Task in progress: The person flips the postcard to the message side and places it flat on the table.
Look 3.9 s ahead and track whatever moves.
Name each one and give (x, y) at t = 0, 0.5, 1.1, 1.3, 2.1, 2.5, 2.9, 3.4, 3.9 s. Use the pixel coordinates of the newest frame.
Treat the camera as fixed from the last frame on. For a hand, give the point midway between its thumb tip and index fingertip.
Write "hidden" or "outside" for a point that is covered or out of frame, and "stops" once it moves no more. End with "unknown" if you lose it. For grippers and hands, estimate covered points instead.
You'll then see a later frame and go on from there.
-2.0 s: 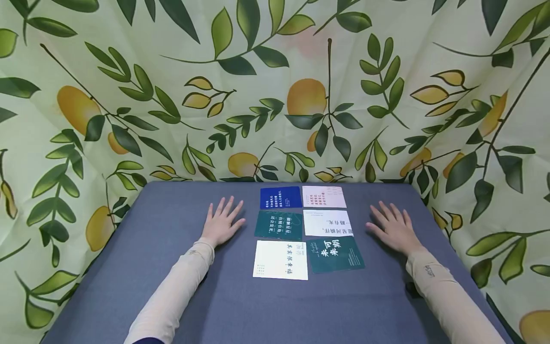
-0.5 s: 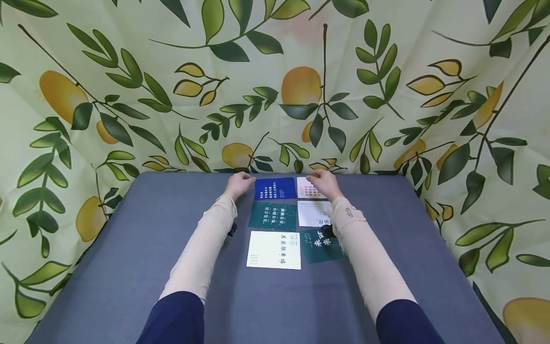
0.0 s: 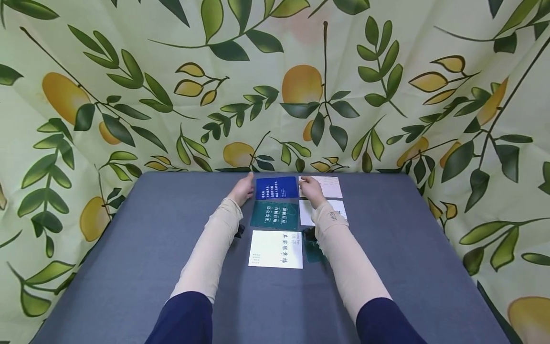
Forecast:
left hand: (253, 173) (252, 175) (247, 171) (247, 168) (253, 171) (256, 173) (261, 180) (262, 188) (260, 193)
right hand: (303, 179) (301, 182) (305, 182) (305, 178) (295, 178) (296, 176) (297, 181) (296, 187) (293, 193)

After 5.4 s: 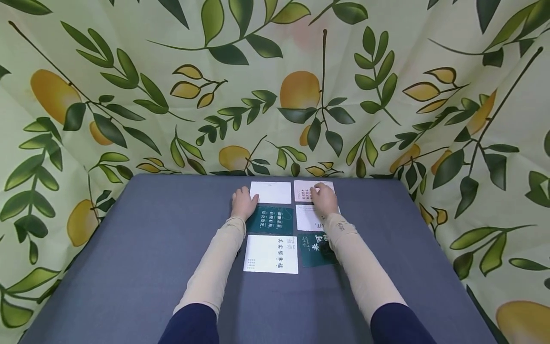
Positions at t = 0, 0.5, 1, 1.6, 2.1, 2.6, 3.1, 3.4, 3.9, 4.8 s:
pink postcard with red text: (311, 191) (311, 191) (315, 191) (316, 191) (319, 186) (319, 182) (317, 186) (318, 184) (317, 185) (315, 190)
left hand: (255, 194) (292, 184) (298, 184) (295, 185) (296, 184) (301, 180) (299, 178) (300, 181) (299, 186) (298, 193)
right hand: (316, 188) (340, 190) (344, 193) (344, 194) (348, 189) (345, 183) (345, 183) (346, 184) (341, 188) (339, 192)

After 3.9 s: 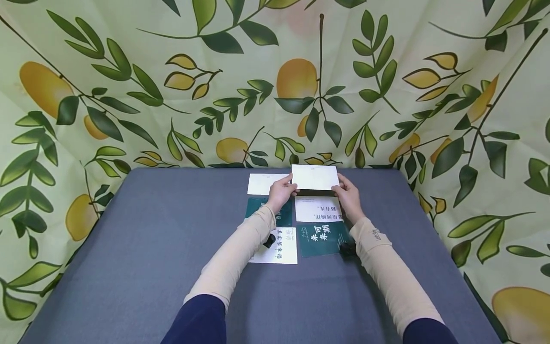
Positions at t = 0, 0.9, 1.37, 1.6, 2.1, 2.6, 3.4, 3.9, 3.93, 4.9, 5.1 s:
dark green postcard with three lines of text: (257, 205) (257, 205) (257, 205) (257, 205) (257, 205) (257, 205) (257, 205) (257, 205) (257, 205) (269, 202) (269, 200)
left hand: (297, 179) (297, 185) (298, 191) (299, 192) (298, 190) (299, 184) (264, 188) (246, 207) (245, 208) (244, 200) (248, 198)
right hand: (340, 179) (337, 183) (337, 186) (338, 188) (336, 189) (332, 180) (309, 182) (296, 205) (296, 205) (298, 202) (299, 199)

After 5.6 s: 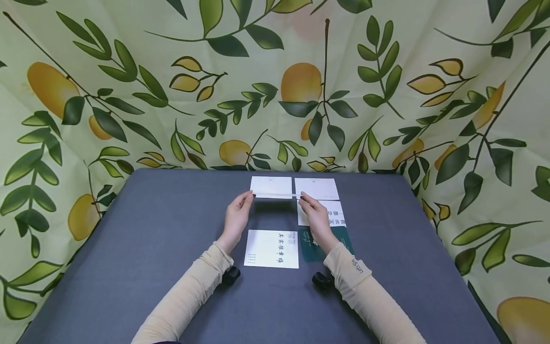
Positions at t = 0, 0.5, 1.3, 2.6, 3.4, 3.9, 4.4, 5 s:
dark green postcard with three lines of text: (276, 197) (274, 198) (269, 209) (268, 214) stops
left hand: (254, 195) (255, 199) (251, 210) (252, 214) (267, 210) (300, 213) (304, 216) (301, 211)
right hand: (304, 197) (302, 201) (294, 208) (293, 214) (305, 206) (337, 204) (346, 209) (350, 210)

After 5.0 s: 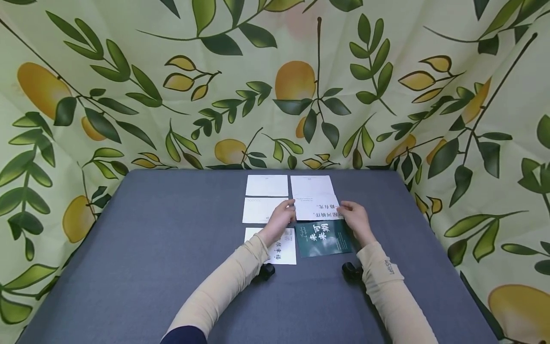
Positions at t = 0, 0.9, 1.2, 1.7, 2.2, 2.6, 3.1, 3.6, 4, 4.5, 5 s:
lavender-white postcard with dark text: (317, 207) (319, 199) (319, 198) (318, 195) (316, 195) (317, 194) (318, 194) (318, 202) (318, 206) stops
left hand: (297, 208) (299, 203) (300, 199) (295, 194) (297, 197) (298, 199) (300, 201) (301, 208) (302, 212) stops
right hand: (345, 206) (348, 195) (349, 194) (348, 194) (346, 195) (347, 198) (345, 202) (345, 210) (345, 213) stops

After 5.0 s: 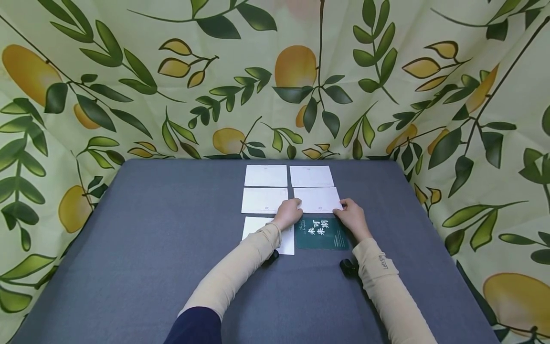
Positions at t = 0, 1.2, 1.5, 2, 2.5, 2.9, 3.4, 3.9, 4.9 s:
cream-white postcard with green calligraphy: (283, 239) (283, 239) (283, 239) (283, 239) (266, 238) (263, 237) (263, 228) (263, 215) (263, 204)
left hand: (304, 206) (299, 199) (289, 198) (270, 209) (253, 225) (249, 226) (243, 221) (245, 210) (244, 209)
right hand: (343, 207) (339, 199) (334, 196) (310, 212) (293, 232) (287, 236) (294, 226) (297, 214) (299, 212)

